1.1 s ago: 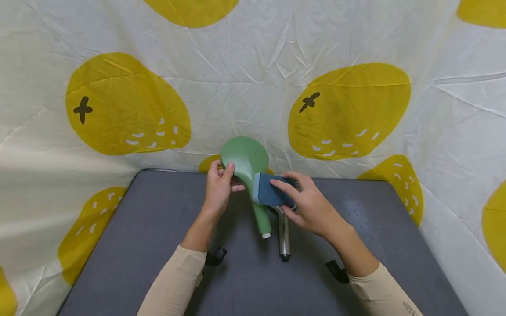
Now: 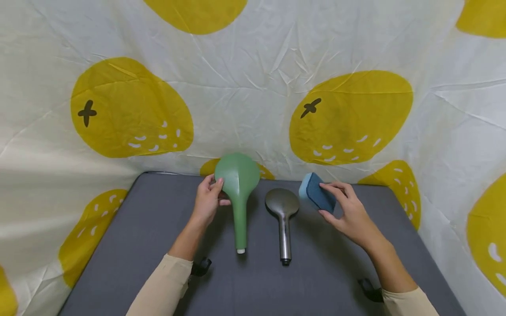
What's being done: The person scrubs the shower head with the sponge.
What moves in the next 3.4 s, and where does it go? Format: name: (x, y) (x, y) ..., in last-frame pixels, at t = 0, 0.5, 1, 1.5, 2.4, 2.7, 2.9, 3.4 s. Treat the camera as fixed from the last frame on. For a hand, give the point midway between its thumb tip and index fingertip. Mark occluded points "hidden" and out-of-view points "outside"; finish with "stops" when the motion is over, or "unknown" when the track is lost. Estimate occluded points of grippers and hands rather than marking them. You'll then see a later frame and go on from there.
green shower head: (239, 191) (237, 201) (238, 209) (238, 211) stops
blue sponge: (318, 193) (335, 195) (334, 200) (335, 200) (332, 201) (331, 204) (333, 205) (334, 208)
left hand: (227, 176) (227, 185) (230, 192) (229, 196) stops
right hand: (327, 201) (343, 201) (342, 204) (343, 203) (341, 203) (341, 205) (342, 207) (342, 211)

